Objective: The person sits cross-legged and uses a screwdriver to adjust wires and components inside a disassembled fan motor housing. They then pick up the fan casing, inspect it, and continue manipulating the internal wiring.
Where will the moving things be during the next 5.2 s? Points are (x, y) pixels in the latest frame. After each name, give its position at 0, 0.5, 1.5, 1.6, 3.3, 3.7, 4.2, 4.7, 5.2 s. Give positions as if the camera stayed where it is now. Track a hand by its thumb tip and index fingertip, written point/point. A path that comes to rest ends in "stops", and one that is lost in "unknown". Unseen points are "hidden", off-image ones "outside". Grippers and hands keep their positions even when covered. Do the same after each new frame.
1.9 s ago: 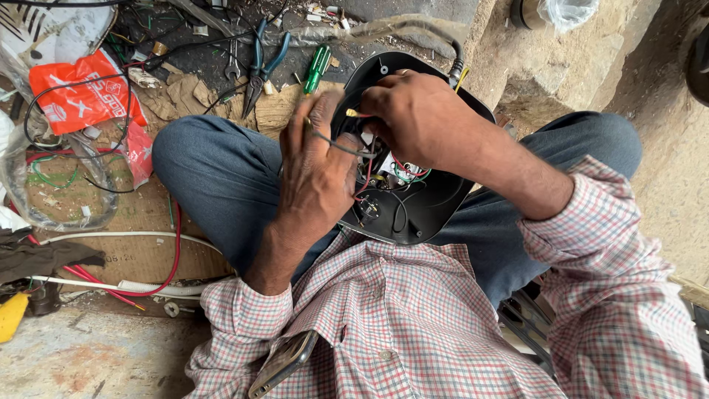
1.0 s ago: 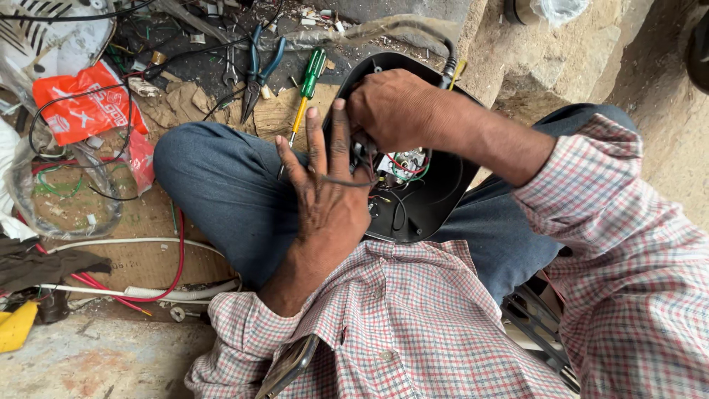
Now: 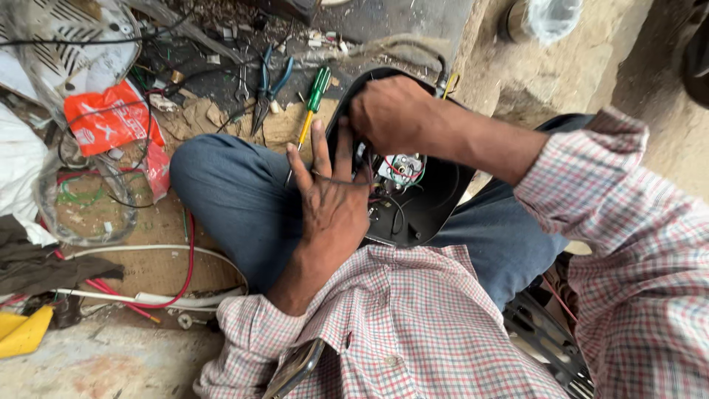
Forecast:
black motor housing with wiring: (403, 161) (406, 160) (412, 149) (409, 150) (403, 172) (403, 172) (403, 172) (422, 163) (430, 146)
left hand: (370, 183)/(364, 167) (333, 191)/(340, 158) (305, 192)/(308, 179) (270, 127)/(256, 102) (289, 63)/(300, 55) (387, 124)/(374, 100) (338, 122)/(341, 118) (383, 108)/(376, 86) (378, 84)/(371, 78)
right hand: (357, 124)/(378, 126) (405, 226)/(408, 214) (402, 222)/(365, 197) (404, 226)/(365, 201) outside (407, 110)/(401, 98) (368, 146)/(367, 122) (389, 122)/(400, 115) (400, 103)/(408, 90)

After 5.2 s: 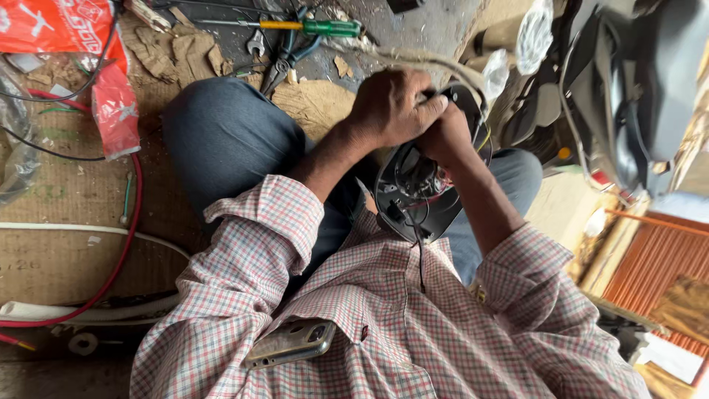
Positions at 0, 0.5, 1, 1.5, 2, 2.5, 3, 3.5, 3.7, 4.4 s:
black motor housing with wiring: (428, 168) (428, 166) (422, 165) (438, 174) (502, 192) (502, 192) (502, 192) (439, 176) (434, 175) (428, 176)
green-handled screwdriver with yellow sleeve: (297, 25) (297, 25) (297, 25) (297, 25) (292, 32) (301, 28) (487, 136) (528, 162) (513, 157) (498, 154)
left hand: (443, 102)/(425, 94) (429, 101)/(414, 96) (429, 102)/(410, 96) (322, 16)/(321, 8) (283, 26)/(275, 8) (286, 41)/(276, 32) (463, 150)/(451, 130) (444, 112)/(426, 100) (441, 109)/(424, 103) (438, 112)/(421, 105)
right hand: (415, 123)/(422, 114) (415, 125)/(431, 117) (408, 118)/(421, 121) (457, 153)/(457, 130) (559, 166)/(592, 130) (534, 155)/(579, 116) (560, 148)/(686, 87) (533, 180)/(604, 167) (516, 172)/(576, 158) (499, 167)/(548, 149)

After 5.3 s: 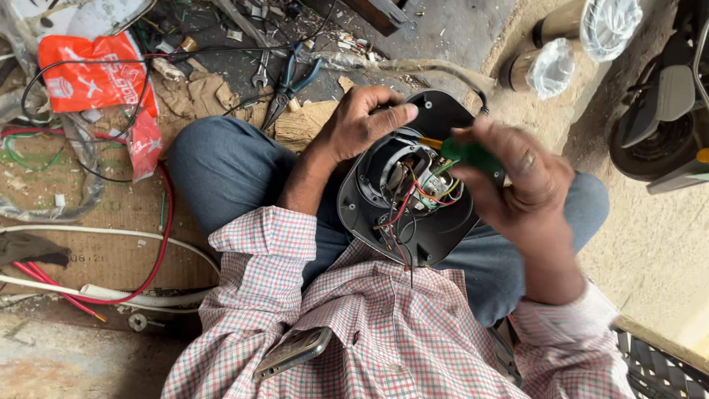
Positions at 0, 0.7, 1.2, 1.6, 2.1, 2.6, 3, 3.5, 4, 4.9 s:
black motor housing with wiring: (411, 180) (410, 177) (408, 174) (405, 176) (406, 179) (402, 172) (396, 176) (415, 180) (408, 182) (400, 163)
green-handled screwdriver with yellow sleeve: (443, 146) (459, 134) (463, 131) (458, 140) (452, 135) (464, 136) (452, 136) hidden hidden (652, 309)
left hand: (409, 114)/(407, 114) (405, 108)/(405, 109) (403, 108)/(403, 109) (401, 108)/(403, 110) (402, 108)/(403, 111) (398, 106)/(399, 110) (376, 114)/(378, 109) (373, 129)/(371, 117) (368, 135)/(369, 121) (371, 155)/(377, 139)
right hand: (450, 162)/(495, 107) (456, 142)/(499, 90) (461, 150)/(499, 106) (458, 163)/(471, 123) (441, 153)/(482, 104) (470, 136)/(483, 115) (435, 148)/(452, 118) (429, 157)/(444, 129) (418, 167)/(437, 133) (608, 286)/(613, 263)

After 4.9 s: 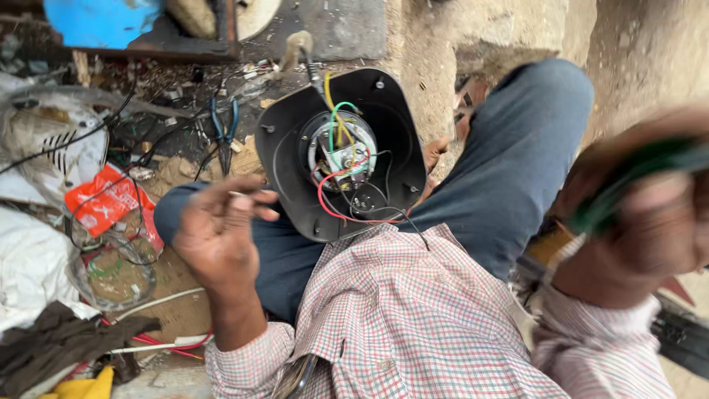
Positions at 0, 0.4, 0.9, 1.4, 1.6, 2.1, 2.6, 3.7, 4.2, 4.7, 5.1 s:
green-handled screwdriver with yellow sleeve: (604, 205) (424, 245) (446, 248) stops
small metal screw: hidden hidden hidden (466, 177) (448, 173) (427, 184) (422, 178) (406, 213) (388, 215) hidden hidden
left hand: (245, 195)/(238, 180) (397, 217)/(405, 190) (414, 224)/(429, 183) (374, 221)/(370, 207) (343, 231)/(335, 219) (334, 236)/(332, 222) (372, 256)/(368, 238) (402, 217)/(402, 201) (379, 217)/(376, 217) (245, 179)/(238, 174) (248, 146)/(227, 122)
right hand: (541, 199)/(542, 165) (417, 254)/(426, 225) (442, 221)/(444, 212) (467, 191)/(468, 183) (452, 192)/(454, 182) (434, 202)/(428, 190) (415, 196)/(417, 184) (416, 215)/(406, 209) (393, 226)/(389, 208) (395, 180)/(388, 164) (379, 172)/(375, 165)

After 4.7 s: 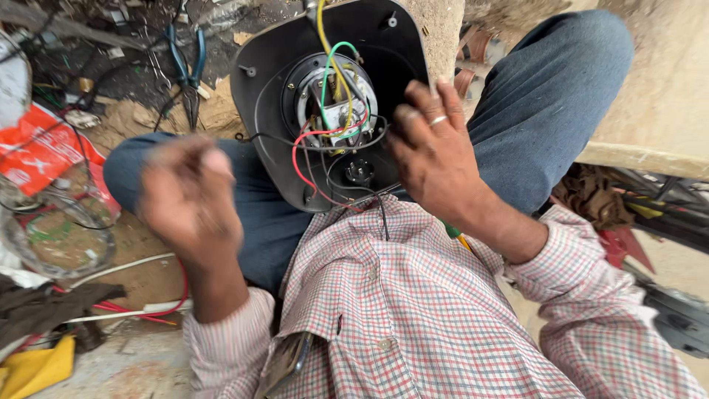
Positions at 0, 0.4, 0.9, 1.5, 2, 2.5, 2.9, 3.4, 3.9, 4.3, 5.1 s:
black motor housing with wiring: (330, 103) (331, 120) (333, 116) (330, 104) (330, 101) (332, 105) (310, 124) (298, 119) stops
small metal screw: hidden hidden hidden hidden hidden hidden hidden (359, 214) (349, 213) (347, 212) (340, 209)
left hand: (216, 156)/(207, 150) (218, 110)/(190, 78) (229, 101)/(200, 67) (228, 103)/(199, 54) (227, 96)/(198, 50) (218, 98)/(190, 44) (210, 107)/(176, 56) (338, 221)/(340, 208) (342, 210)/(343, 203) (336, 211)/(338, 202) (330, 209)/(334, 196)
right hand: (392, 155)/(385, 135) (373, 143)/(369, 133) (366, 125)/(360, 114) (364, 132)/(358, 113) (367, 130)/(359, 111) (363, 122)/(358, 99) (368, 152)/(365, 140) (367, 219)/(366, 202) (362, 233)/(353, 220) (358, 239)/(345, 226) (357, 241)/(342, 221)

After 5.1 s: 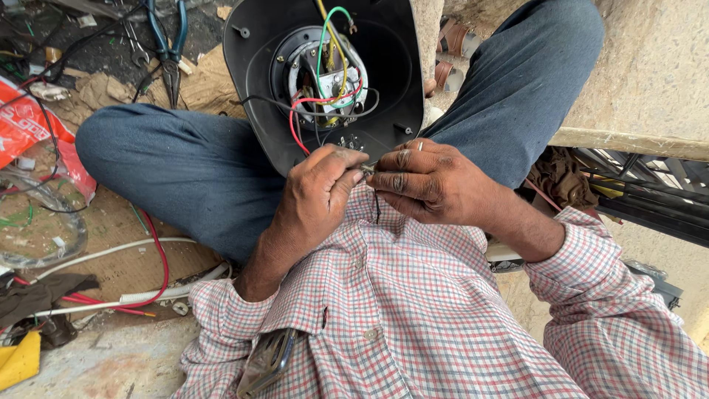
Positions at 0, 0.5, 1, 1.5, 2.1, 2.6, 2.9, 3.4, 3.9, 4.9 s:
black motor housing with wiring: (323, 75) (322, 80) (324, 79) (325, 74) (331, 76) (340, 81) (319, 83) (304, 91) (306, 91) (311, 92)
green-handled screwdriver with yellow sleeve: (433, 198) (433, 198) (433, 198) (433, 198) (433, 198) (424, 179) (465, 195) (369, 148) (349, 134) (353, 134)
left hand: (358, 169)/(363, 156) (244, 145)/(235, 137) (238, 142)/(230, 136) (247, 140)/(238, 136) (254, 143)/(243, 136) (241, 116)/(206, 92) (255, 82)/(214, 47) (209, 81)/(195, 67) (210, 83)/(208, 79) (211, 84)/(210, 78)
right hand: (382, 202)/(371, 181) (369, 201)/(367, 132) (370, 200)/(351, 120) (371, 194)/(348, 114) (370, 193)/(347, 119) (425, 198)/(430, 165) (454, 210)/(459, 167) (414, 164)/(457, 159) (390, 147)/(421, 135) (393, 146)/(422, 135)

